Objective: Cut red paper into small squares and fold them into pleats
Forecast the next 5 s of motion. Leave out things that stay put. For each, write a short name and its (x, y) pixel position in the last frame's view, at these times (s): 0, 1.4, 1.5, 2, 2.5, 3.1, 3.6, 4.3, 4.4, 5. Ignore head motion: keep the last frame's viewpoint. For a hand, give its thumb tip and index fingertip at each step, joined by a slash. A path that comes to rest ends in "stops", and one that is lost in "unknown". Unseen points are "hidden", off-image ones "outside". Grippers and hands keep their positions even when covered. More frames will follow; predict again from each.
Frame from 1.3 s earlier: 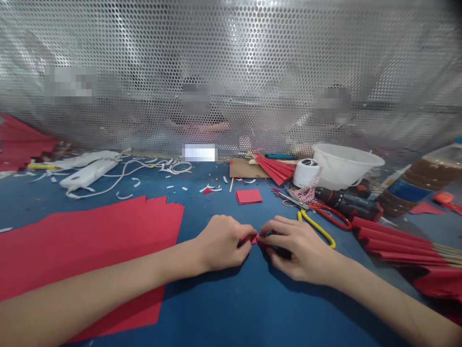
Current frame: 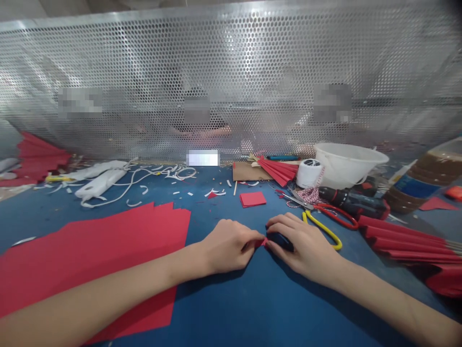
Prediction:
small folded red paper piece: (263, 243) (266, 241) (265, 242) (267, 237) (266, 229) (267, 228) (265, 223) (261, 227) stops
left hand: (254, 243)/(266, 244) (265, 235)/(266, 242) (265, 235)/(267, 243) (265, 231)/(264, 245) (266, 231)/(265, 241) (273, 241)/(267, 251) (269, 231)/(263, 246) (272, 243)/(271, 255) (271, 242)/(269, 255) (269, 226)/(265, 239)
right hand: (270, 242)/(269, 241) (275, 224)/(271, 236) (272, 229)/(269, 238) (279, 240)/(273, 226) (275, 239)/(271, 240) (270, 231)/(273, 233) (266, 228)/(270, 235) (267, 229)/(268, 242) stops

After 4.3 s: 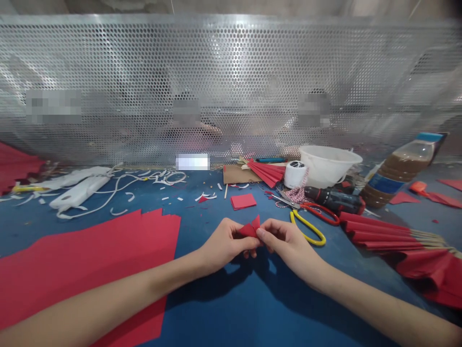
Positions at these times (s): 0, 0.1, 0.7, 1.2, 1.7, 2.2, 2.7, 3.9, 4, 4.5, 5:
small folded red paper piece: (251, 228) (251, 229) (252, 230) (253, 231) (258, 241) (258, 243) (258, 244) (256, 245) (252, 245) (257, 236) (255, 235)
left hand: (262, 243)/(260, 255) (260, 242)/(259, 256) (258, 227)/(255, 240) (258, 228)/(259, 238) (257, 236)/(256, 238) (256, 238)/(256, 247) (257, 239)/(257, 250) (257, 242)/(254, 254) (256, 239)/(251, 252) (261, 239)/(256, 249) (260, 241)/(255, 249)
right hand: (256, 231)/(258, 243) (255, 232)/(258, 244) (256, 234)/(258, 246) (260, 230)/(259, 241) (260, 236)/(263, 246) (261, 237)/(264, 247) (259, 235)/(263, 246) (259, 235)/(264, 246) (257, 238)/(262, 247) (256, 247)/(264, 257) (256, 244)/(259, 257)

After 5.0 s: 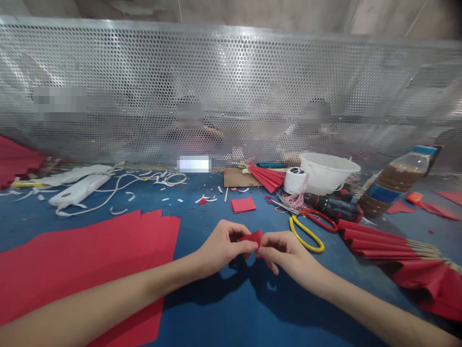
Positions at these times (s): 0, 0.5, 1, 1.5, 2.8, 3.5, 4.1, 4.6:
left hand: (259, 246)/(255, 253) (259, 246)/(254, 255) (260, 247)/(255, 255) (258, 240)/(258, 252) (253, 241)/(251, 251) (257, 245)/(255, 256) (258, 239)/(259, 246) (256, 242)/(262, 240)
right hand: (256, 248)/(258, 262) (256, 243)/(259, 257) (256, 243)/(263, 252) (259, 234)/(266, 246) (261, 231)/(267, 245) (257, 241)/(268, 255) (260, 234)/(259, 235) (267, 227)/(260, 235)

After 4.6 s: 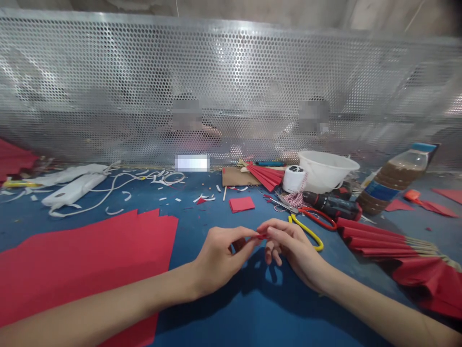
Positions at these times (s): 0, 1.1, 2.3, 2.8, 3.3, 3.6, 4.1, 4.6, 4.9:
small folded red paper piece: (261, 235) (259, 234) (260, 247) (261, 253) (257, 252) (257, 252) (259, 261) stops
left hand: (255, 242)/(261, 240) (255, 243)/(256, 244) (256, 247)/(254, 259) (256, 251)/(254, 264) (253, 245)/(255, 261) (253, 242)/(256, 258) (254, 251)/(256, 266) stops
right hand: (266, 226)/(259, 235) (265, 224)/(259, 239) (254, 245)/(258, 251) (256, 239)/(261, 246) (259, 241)/(260, 245) (259, 235)/(258, 243) (259, 247)/(260, 253) (258, 250)/(260, 254) (259, 243)/(262, 254)

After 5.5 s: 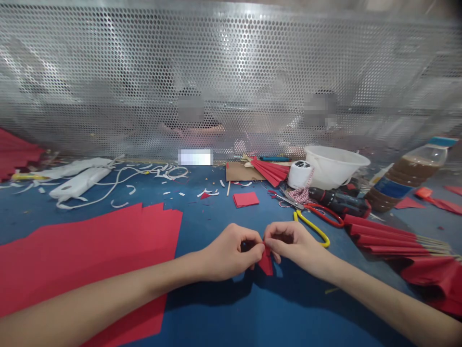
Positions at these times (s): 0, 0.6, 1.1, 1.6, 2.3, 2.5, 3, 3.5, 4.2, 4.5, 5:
small folded red paper piece: (266, 259) (264, 264) (264, 260) (261, 259) (255, 239) (254, 241) (253, 243) (253, 243) (257, 245) stops
left hand: (258, 250)/(259, 266) (261, 253)/(254, 267) (260, 252)/(256, 265) (260, 247)/(256, 261) (261, 232)/(255, 243) (260, 231)/(254, 242) (261, 233)/(256, 244) (262, 233)/(258, 245) (263, 241)/(258, 253) (264, 240)/(260, 249) (262, 239)/(261, 242)
right hand: (262, 244)/(268, 250) (262, 248)/(269, 254) (266, 249)/(272, 260) (269, 251)/(272, 259) (261, 242)/(262, 240) (263, 249)/(264, 243) (266, 247)/(265, 250) (266, 241)/(266, 246) (265, 237)/(265, 230) (262, 240)/(261, 236) (263, 238)/(268, 249)

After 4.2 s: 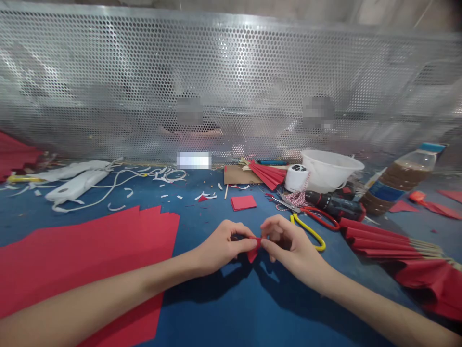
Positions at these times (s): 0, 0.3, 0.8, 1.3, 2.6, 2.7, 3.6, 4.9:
small folded red paper piece: (254, 249) (255, 246) (256, 249) (264, 255) (261, 253) (259, 253) (261, 256) (264, 260)
left hand: (259, 244)/(255, 257) (261, 243)/(257, 253) (258, 243)/(258, 246) (260, 250)/(258, 255) (259, 250)/(256, 256) (260, 248)/(256, 256) (261, 242)/(257, 254) (266, 253)/(261, 264)
right hand: (261, 240)/(262, 233) (259, 244)/(258, 240) (259, 241)/(265, 253) (259, 240)/(263, 254) (264, 254)/(269, 258) (263, 251)/(266, 256) (260, 250)/(266, 261) (265, 260)/(276, 264)

